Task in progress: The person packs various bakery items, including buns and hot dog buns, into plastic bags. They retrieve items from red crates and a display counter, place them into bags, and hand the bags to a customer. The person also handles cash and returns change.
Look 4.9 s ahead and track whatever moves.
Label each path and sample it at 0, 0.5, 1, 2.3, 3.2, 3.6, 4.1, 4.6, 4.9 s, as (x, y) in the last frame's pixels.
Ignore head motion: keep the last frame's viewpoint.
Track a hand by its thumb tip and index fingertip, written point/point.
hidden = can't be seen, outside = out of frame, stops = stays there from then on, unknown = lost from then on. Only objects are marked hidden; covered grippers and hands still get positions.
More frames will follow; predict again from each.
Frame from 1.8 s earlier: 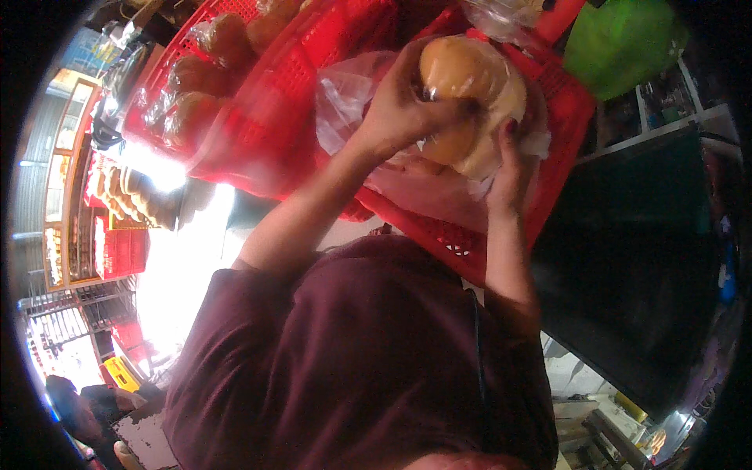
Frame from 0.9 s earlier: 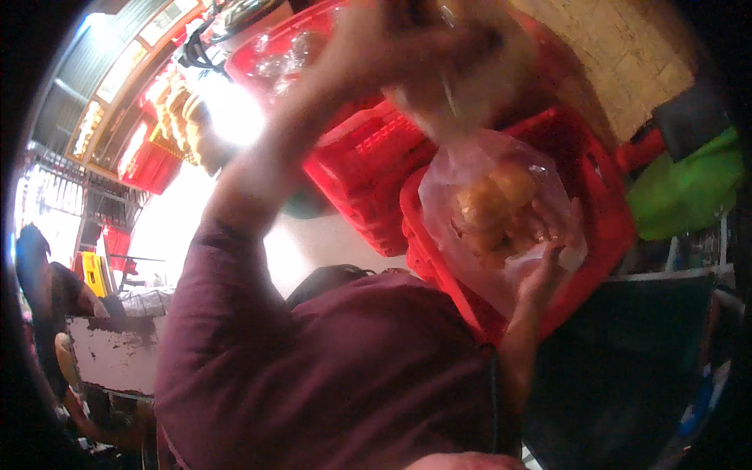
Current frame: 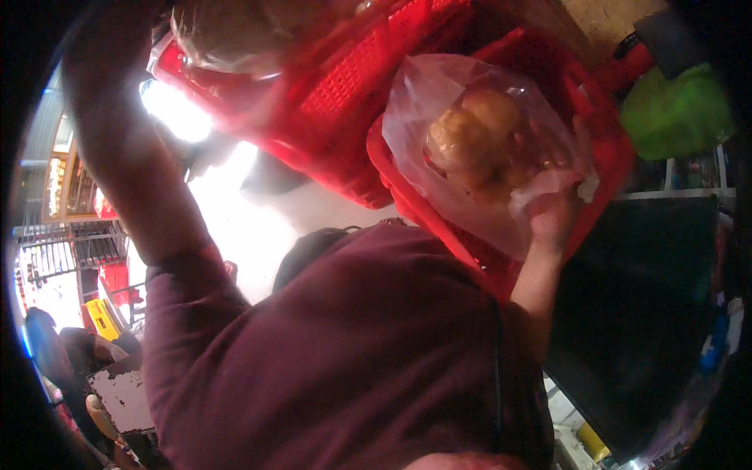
translucent plastic carrier bag: (484, 150) (501, 195) (480, 171) (481, 170) (504, 166) (489, 158) (492, 160) (501, 200) (519, 190)
wrapped pack of buns: (247, 29) (505, 148) (504, 130) (528, 128) (488, 160) (480, 166) (488, 177) (480, 191) (498, 169)
wrapped pack of buns: (214, 63) (214, 63) (214, 63) (214, 63) (214, 63) (229, 59) (340, 3) (546, 119) (513, 80)
left hand: outside (549, 55)/(555, 49) (518, 84)/(509, 54) (518, 163)/(538, 73) (361, 10)/outside (226, 37)/(218, 39) outside (542, 96)/(527, 35) (503, 21)/outside
right hand: (584, 177)/(569, 120) (529, 192)/(527, 152) (548, 147)/(537, 127) (582, 158)/(570, 141) (628, 216)/(617, 181) (610, 197)/(595, 150) (596, 206)/(554, 110) (574, 191)/(581, 153) (633, 225)/(623, 196)

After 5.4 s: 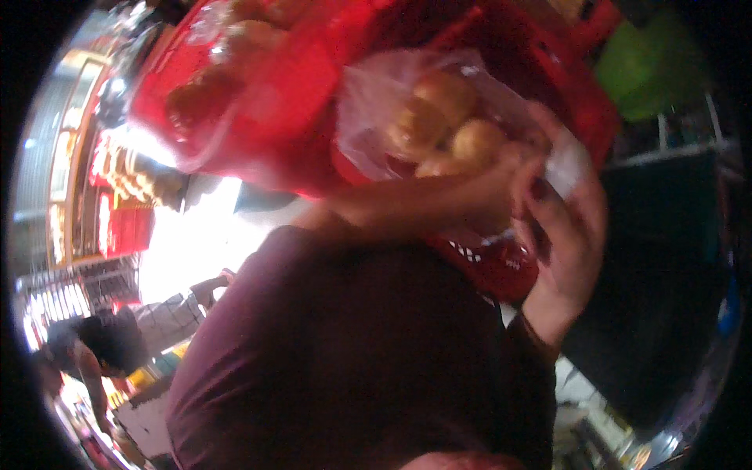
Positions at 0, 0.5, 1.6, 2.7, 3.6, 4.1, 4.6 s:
translucent plastic carrier bag: (441, 123) (477, 165) (154, 389) (141, 272) (110, 243) (101, 263) (90, 278)
left hand: (542, 205)/(556, 175) (405, 112)/(416, 78) unknown
right hand: (559, 170)/(558, 119) (571, 182)/(562, 144) (84, 387)/(71, 324) (149, 258)/(153, 256) (108, 250)/(110, 250) (94, 254)/(95, 252) (84, 275)/(85, 275)

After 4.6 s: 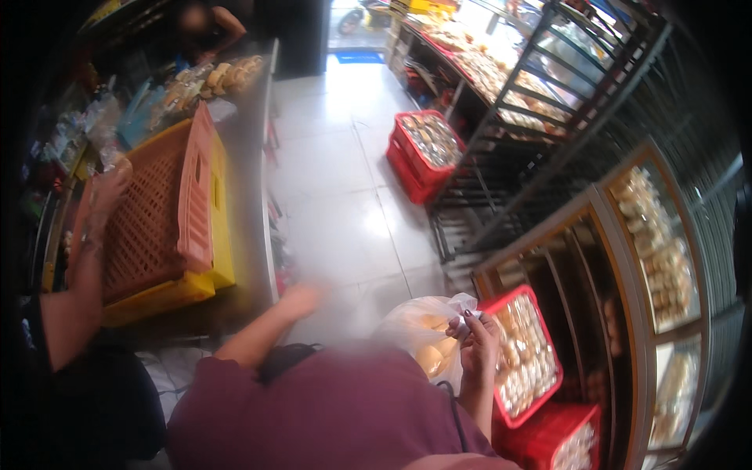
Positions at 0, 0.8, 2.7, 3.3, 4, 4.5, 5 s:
translucent plastic carrier bag: (423, 337) (409, 97) (492, 27) (503, 29) (510, 16) hidden hidden
red banknotes: hidden hidden (499, 11) (491, 24) (501, 27) (494, 35) (477, 44)
left hand: (312, 316)/(313, 303) (314, 171)/(311, 169) (490, 4)/(500, 9) (488, 18)/(495, 22) (507, 23)/(511, 24) (497, 32)/(500, 34) (484, 42)/(484, 44)
right hand: (466, 314)/(462, 312) (445, 83)/(442, 85) (515, 4)/(519, 3) (520, 5)/(522, 3) outside (496, 38)/(494, 37) (480, 44)/(481, 44)

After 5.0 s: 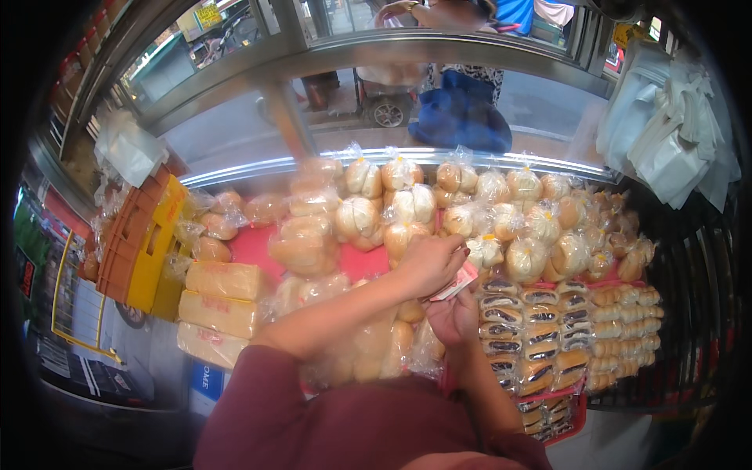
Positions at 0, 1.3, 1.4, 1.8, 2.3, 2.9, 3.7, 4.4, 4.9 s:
red banknotes: (456, 282) (511, 293) (519, 293) (550, 308) (496, 350) (475, 428) outside hidden hidden
left hand: (465, 257)/(460, 257) (368, 32)/(350, 15) (384, 38)/(372, 14) (387, 43)/(384, 5) (480, 341)/(498, 323) (460, 430)/(463, 420) outside unknown
right hand: (461, 275)/(446, 257) (526, 283)/(512, 262) (530, 282)/(516, 262) (556, 302)/(546, 286) (501, 324)/(486, 327) (472, 433)/(477, 421) outside unknown

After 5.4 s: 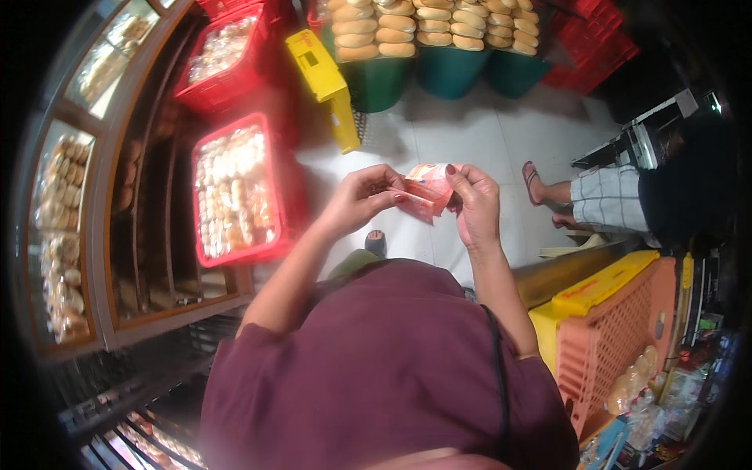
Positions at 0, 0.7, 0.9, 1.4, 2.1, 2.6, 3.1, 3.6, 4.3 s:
red banknotes: (425, 192) (382, 16) (387, 9) outside outside outside outside outside hidden
left hand: (401, 200)/(398, 196) (366, 11)/(365, 13) (373, 2)/(372, 4) outside outside outside outside outside outside
right hand: (451, 168)/(451, 184) (448, 25)/(436, 19) (427, 12)/(420, 9) outside outside outside outside outside outside

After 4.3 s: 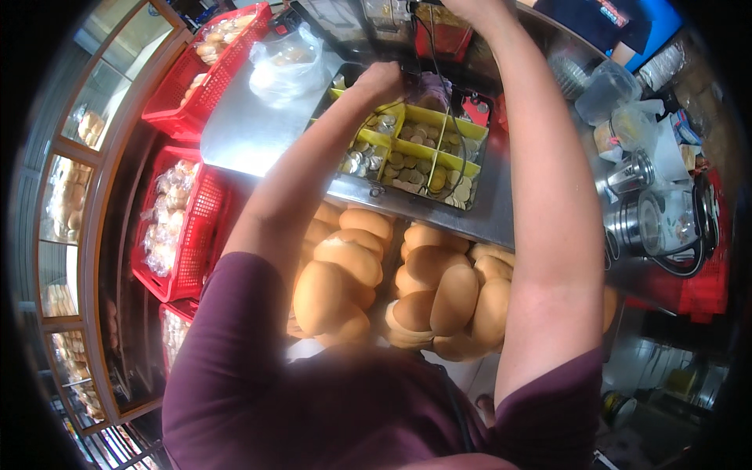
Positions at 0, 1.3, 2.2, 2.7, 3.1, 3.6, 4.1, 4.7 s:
black cash box with hinged lid: (405, 129) (394, 114) (385, 125) (385, 125) (385, 125) hidden hidden hidden
left hand: (408, 83)/(396, 77) (389, 22)/outside (316, 285)/(298, 258) (289, 412)/(271, 400) outside outside outside outside
right hand: outside (352, 108)/(351, 104) (345, 228)/(339, 232) (251, 401)/(248, 399) (210, 449)/(204, 448) (180, 444)/(179, 445) (208, 459)/(207, 457) outside

